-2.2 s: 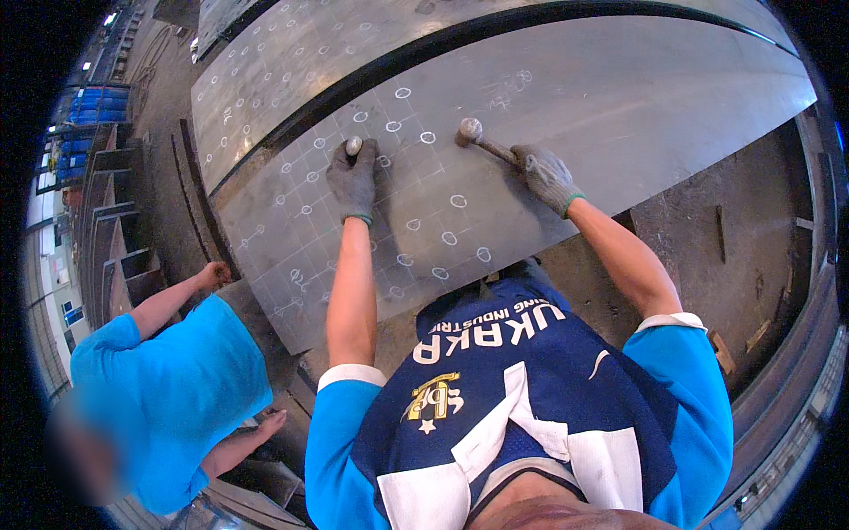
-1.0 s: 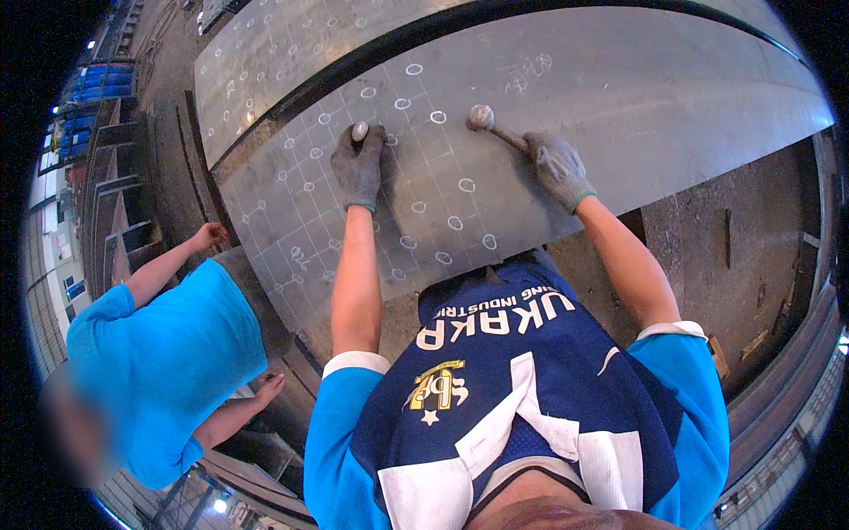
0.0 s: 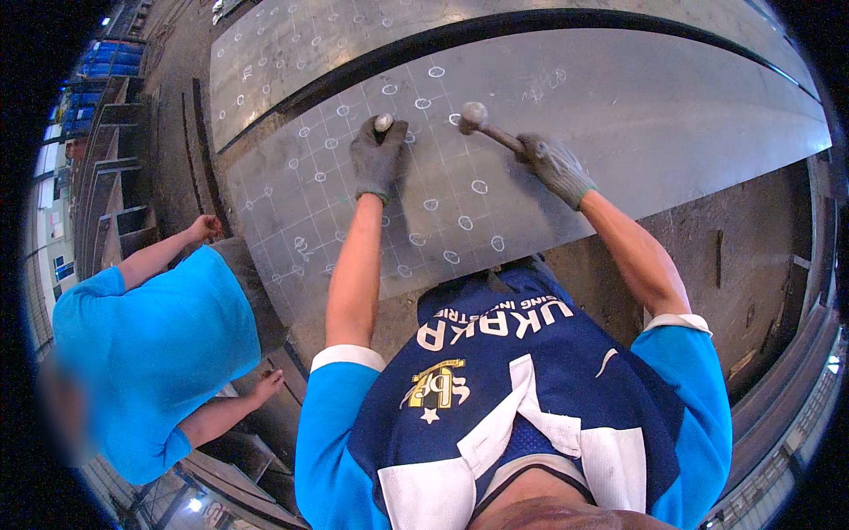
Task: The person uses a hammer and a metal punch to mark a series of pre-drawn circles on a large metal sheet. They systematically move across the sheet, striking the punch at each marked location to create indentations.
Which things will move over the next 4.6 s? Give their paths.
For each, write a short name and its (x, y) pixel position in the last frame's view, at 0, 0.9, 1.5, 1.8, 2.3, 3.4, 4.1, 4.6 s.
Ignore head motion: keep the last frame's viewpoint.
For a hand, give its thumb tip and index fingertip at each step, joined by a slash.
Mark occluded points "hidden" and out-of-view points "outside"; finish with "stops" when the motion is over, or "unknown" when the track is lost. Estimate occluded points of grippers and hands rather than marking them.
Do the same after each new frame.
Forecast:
ball-peen hammer: (494, 132) (510, 127) (504, 140) (504, 139) (486, 128) (496, 129) (493, 129) (425, 103)
metal punch: (382, 125) (361, 111) (361, 82) (359, 83) (366, 79) (341, 114) (346, 117) (356, 113)
left hand: (403, 126)/(391, 126) (386, 108)/(377, 108) (379, 78)/(372, 79) (376, 78)/(374, 80) (384, 77)/(377, 77) (357, 109)/(352, 109) (363, 113)/(357, 113) (370, 113)/(360, 115)
right hand: (522, 150)/(525, 150) (536, 150)/(531, 143) (535, 155)/(530, 152) (534, 153)/(529, 148) (514, 145)/(514, 144) (528, 140)/(523, 135) (520, 144)/(519, 139) (458, 113)/(460, 113)

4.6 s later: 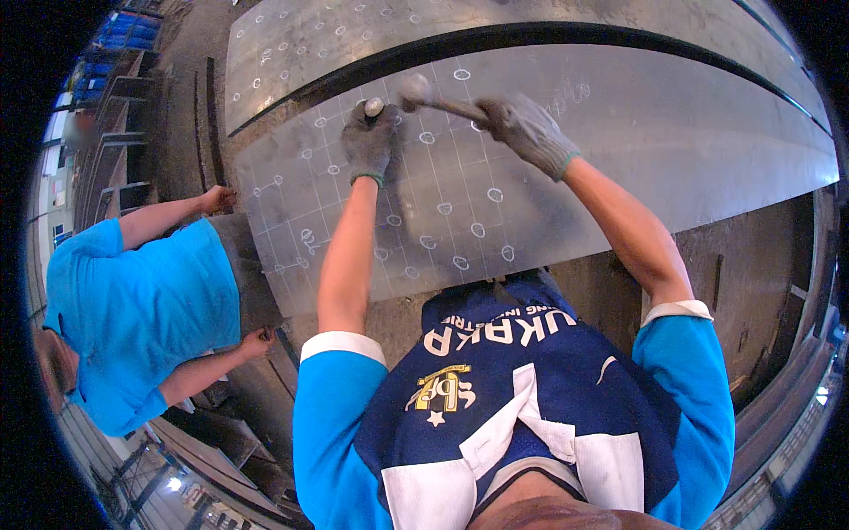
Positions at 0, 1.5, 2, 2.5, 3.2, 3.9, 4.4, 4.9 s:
ball-peen hammer: (447, 105) (500, 142) (500, 141) (500, 140) (407, 126) (495, 145) stops
metal punch: (373, 109) (345, 147) (344, 147) (350, 142) (365, 145) (331, 106) (335, 96) (335, 96)
left hand: (388, 109)/(376, 110) (363, 144)/(358, 144) (364, 143)/(359, 143) (368, 141)/(363, 142) (381, 143)/(366, 140) (346, 103)/(341, 105) (351, 92)/(345, 95) (353, 90)/(347, 91)
right hand: (480, 118)/(481, 118) (527, 157)/(526, 149) (529, 152)/(526, 148) (531, 154)/(524, 149) (436, 127)/(450, 126) (523, 159)/(519, 154) stops

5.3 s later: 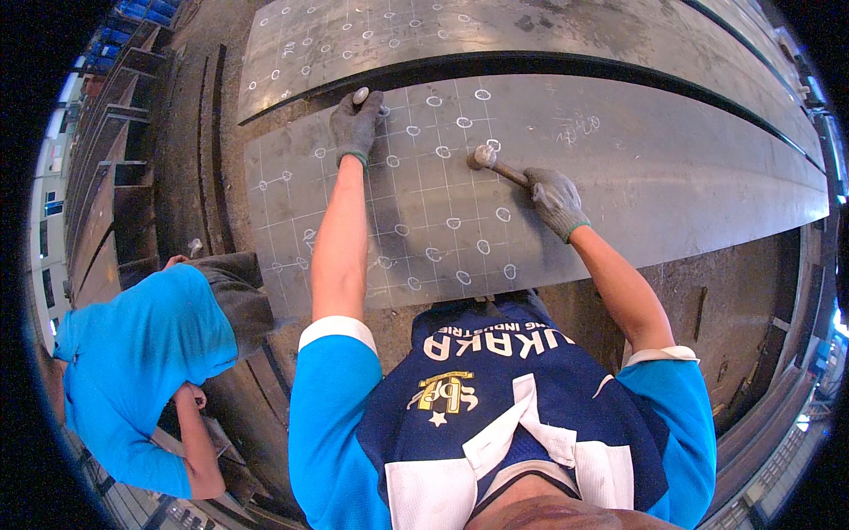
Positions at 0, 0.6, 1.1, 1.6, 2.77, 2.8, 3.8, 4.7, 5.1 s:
ball-peen hammer: (504, 170) (452, 132) (427, 89) (503, 160) (484, 158) (476, 153) (483, 154) (481, 161) (482, 162)
metal punch: (359, 97) (368, 95) (377, 95) (336, 129) (345, 130) (347, 127) (313, 162) (319, 167) (320, 165)
left hand: (377, 94)/(374, 97) (390, 96)/(374, 96) (393, 97)/(379, 96) (351, 126)/(346, 126) (364, 130)/(353, 130) (364, 128)/(353, 129) (328, 155)/(326, 157) (334, 159)/(334, 160) (337, 159)/(335, 159)
right hand: (530, 184)/(528, 182) (485, 148)/(488, 147) (457, 111)/(462, 108) (528, 177)/(525, 172) (516, 176)/(517, 176) (505, 170)/(508, 171) (509, 167)/(507, 164) (510, 174)/(505, 165) (512, 174)/(506, 164)

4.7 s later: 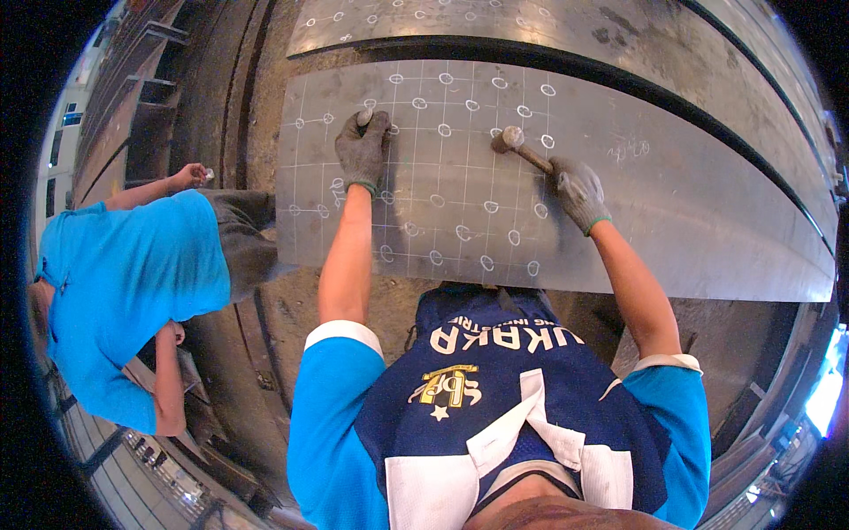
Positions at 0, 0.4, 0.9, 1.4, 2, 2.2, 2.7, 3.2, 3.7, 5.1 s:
ball-peen hammer: (528, 154) (528, 155) (528, 156) (480, 147) (388, 32) (407, 23) (496, 129) (499, 142) (498, 143) (374, 13)
metal punch: (363, 119) (364, 117) (368, 116) (368, 116) (375, 114) (383, 109) (348, 110) (339, 94) (343, 91) (354, 87)
left hand: (381, 114)/(380, 116) (384, 115)/(381, 115) (385, 112)/(383, 116) (386, 114)/(381, 114) (395, 115)/(382, 114) (401, 112)/(385, 109) (369, 106)/(363, 108) (357, 89)/(354, 94) (361, 88)/(358, 90) (371, 85)/(363, 87)
right hand: (555, 175)/(550, 164) (555, 174)/(550, 163) (556, 174)/(550, 169) (506, 169)/(506, 164) (415, 59)/(426, 84) (407, 57)/(415, 75) (519, 152)/(520, 150) (528, 157)/(525, 157) (528, 157)/(523, 154) outside

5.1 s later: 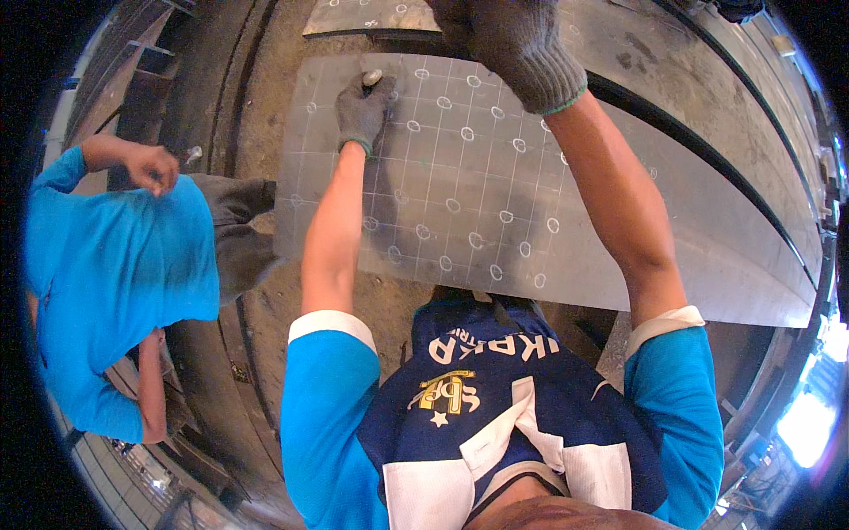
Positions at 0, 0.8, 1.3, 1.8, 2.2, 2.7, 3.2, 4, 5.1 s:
ball-peen hammer: (444, 7) (448, 20) (440, 23) (414, 16) (448, 9) (531, 127) (534, 142) (536, 142) (465, 69)
metal punch: (371, 79) (366, 79) (369, 76) (377, 77) (387, 74) (355, 74) (394, 57) (394, 57) (409, 58)
left hand: (391, 81)/(380, 81) (385, 79)/(377, 80) (389, 80)/(381, 78) (395, 83)/(383, 79) (401, 85)/(385, 77) (379, 74)/(369, 74) (414, 58)/(404, 52) (414, 60)/(397, 51) (427, 64)/(413, 59)
right hand: outside (453, 7)/(452, 50) (450, 32)/(452, 68) (437, 34)/(441, 60) (433, 44)/(440, 40) (549, 155)/(551, 154) (558, 167)/(552, 159) (560, 165)/(555, 164) (489, 97)/(493, 96)

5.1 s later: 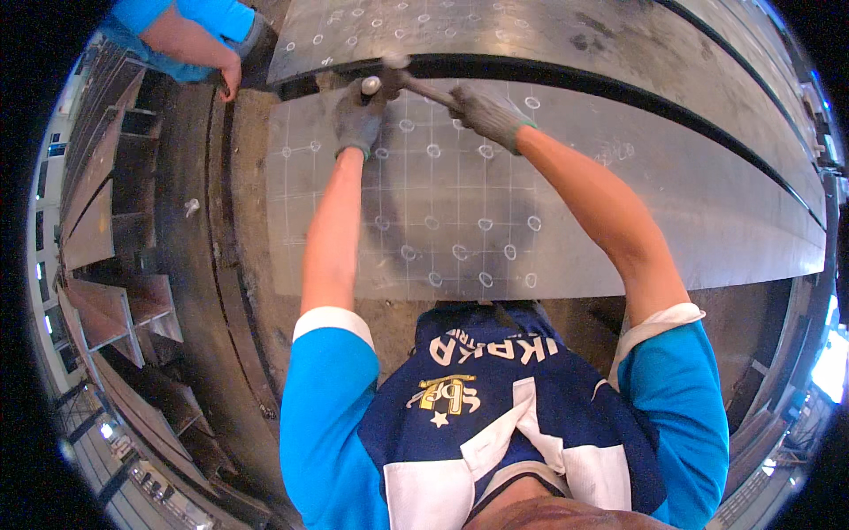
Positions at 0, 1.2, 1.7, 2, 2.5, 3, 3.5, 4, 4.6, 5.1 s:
ball-peen hammer: (423, 87) (534, 154) (534, 151) (537, 156) (620, 281) (585, 352) (558, 395) (569, 399) (529, 396) (543, 390)
metal punch: (370, 86) (351, 140) (347, 155) (384, 203) (496, 232) (638, 320) (665, 324) (703, 298) (689, 271) (691, 263)
left hand: (388, 89)/(375, 86) (370, 140)/(365, 137) (363, 153)/(363, 155) (402, 203)/(398, 199) (514, 244)/(504, 234) (639, 335)/(639, 313) (664, 336)/(667, 318) (700, 309)/(702, 290) (688, 280)/(687, 257) (688, 280)/(688, 257)
right hand: (450, 110)/(455, 108) (561, 176)/(555, 167) (561, 175)/(555, 165) (560, 182)/(557, 176) (626, 302)/(621, 301) (575, 392)/(578, 391) (563, 392)/(563, 394) (552, 407)/(552, 409) (523, 409)/(524, 406) (535, 394)/(526, 392)

